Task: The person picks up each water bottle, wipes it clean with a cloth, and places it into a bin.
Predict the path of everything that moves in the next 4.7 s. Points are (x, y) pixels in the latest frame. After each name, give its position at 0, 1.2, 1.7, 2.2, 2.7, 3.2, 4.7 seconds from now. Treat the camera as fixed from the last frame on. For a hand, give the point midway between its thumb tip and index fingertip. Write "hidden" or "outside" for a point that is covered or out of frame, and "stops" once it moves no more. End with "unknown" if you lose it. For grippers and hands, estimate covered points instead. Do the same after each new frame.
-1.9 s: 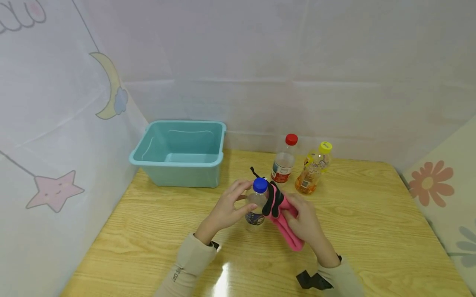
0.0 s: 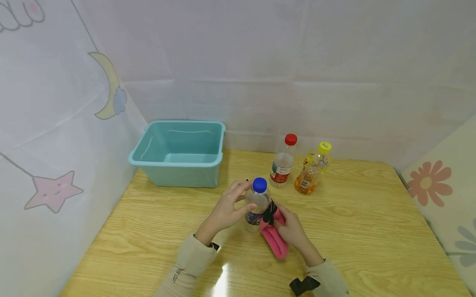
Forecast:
pink cloth with black trim: (272, 228) (276, 232) (280, 225) (286, 215) (285, 211) (284, 207) (281, 215)
right hand: (277, 212) (279, 217) (287, 213) (295, 205) (293, 198) (289, 195) (283, 202)

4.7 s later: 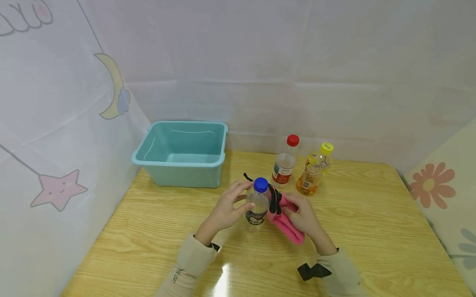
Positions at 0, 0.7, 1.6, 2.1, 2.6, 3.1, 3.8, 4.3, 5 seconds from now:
clear bottle with blue cap: (257, 205) (257, 204) (257, 205) (257, 205) (248, 200) (240, 199) (219, 198) (209, 196) (196, 188)
pink cloth with black trim: (283, 215) (279, 220) (281, 224) (289, 225) (306, 233) (303, 241) (307, 239) stops
left hand: (260, 195) (260, 195) (260, 195) (262, 196) (251, 193) (241, 192) (219, 191) (209, 188) (195, 180)
right hand: (285, 202) (281, 205) (281, 210) (294, 213) (311, 223) (301, 234) (268, 187) (246, 171) (224, 157)

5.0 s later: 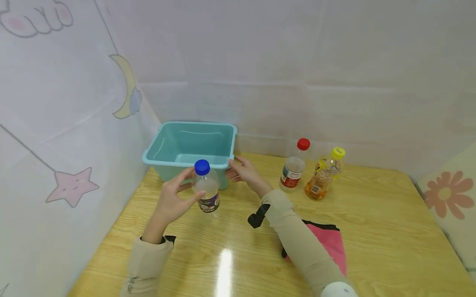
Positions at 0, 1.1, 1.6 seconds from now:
clear bottle with blue cap: (206, 189) (183, 140) (195, 124)
left hand: (205, 182) (175, 124) (192, 106)

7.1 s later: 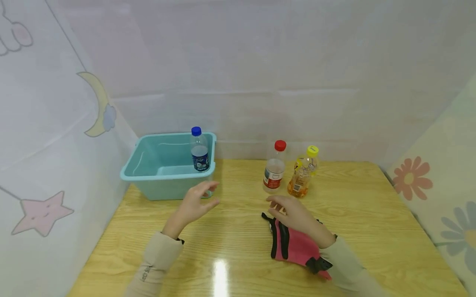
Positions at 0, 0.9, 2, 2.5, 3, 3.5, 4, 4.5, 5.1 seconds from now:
clear bottle with red cap: (274, 167) (274, 167) (275, 168) (274, 168) (270, 169) (264, 174) (260, 184) (261, 195) (263, 207)
pink cloth with black trim: (299, 244) (298, 242) (298, 241) (299, 241) (303, 241) (312, 235) (311, 227) (311, 220) (306, 217)
left hand: (224, 194) (247, 184) (281, 157) (280, 159) (276, 161) (268, 166) (266, 176) (266, 188) (267, 201)
right hand: (272, 207) (296, 243) (296, 243) (296, 237) (304, 233) (315, 227) (316, 219) (316, 214) (312, 211)

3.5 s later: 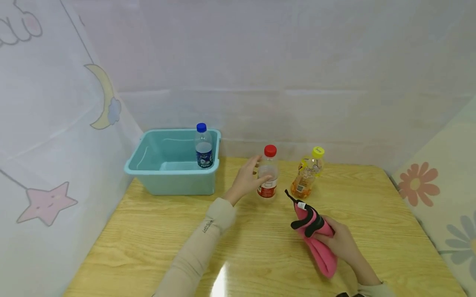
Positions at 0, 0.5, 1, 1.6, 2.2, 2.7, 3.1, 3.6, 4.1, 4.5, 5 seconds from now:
clear bottle with red cap: (268, 173) (264, 183) (265, 195) (266, 207) stops
pink cloth with black trim: (315, 237) (315, 228) (315, 221) (310, 219) (301, 216) (297, 215) (295, 216) (292, 221) (288, 225) (285, 230) (284, 231)
left hand: (273, 166) (270, 176) (270, 188) (271, 201) stops
right hand: (318, 229) (319, 221) (320, 216) (315, 212) (306, 206) (300, 203) (294, 204) (292, 210) (288, 212) (286, 216) (285, 217)

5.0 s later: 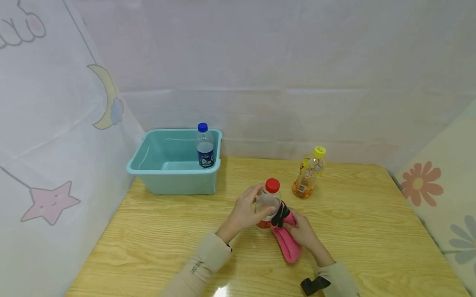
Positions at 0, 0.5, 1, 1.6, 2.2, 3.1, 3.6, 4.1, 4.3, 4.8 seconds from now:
pink cloth with black trim: (285, 231) (292, 225) (296, 220) (298, 217) (295, 214) (291, 215) (287, 219) (285, 225) (283, 227) (281, 230)
right hand: (286, 217) (296, 214) (301, 210) (302, 206) (298, 200) (292, 202) (290, 206) (287, 211) (286, 213) (285, 214)

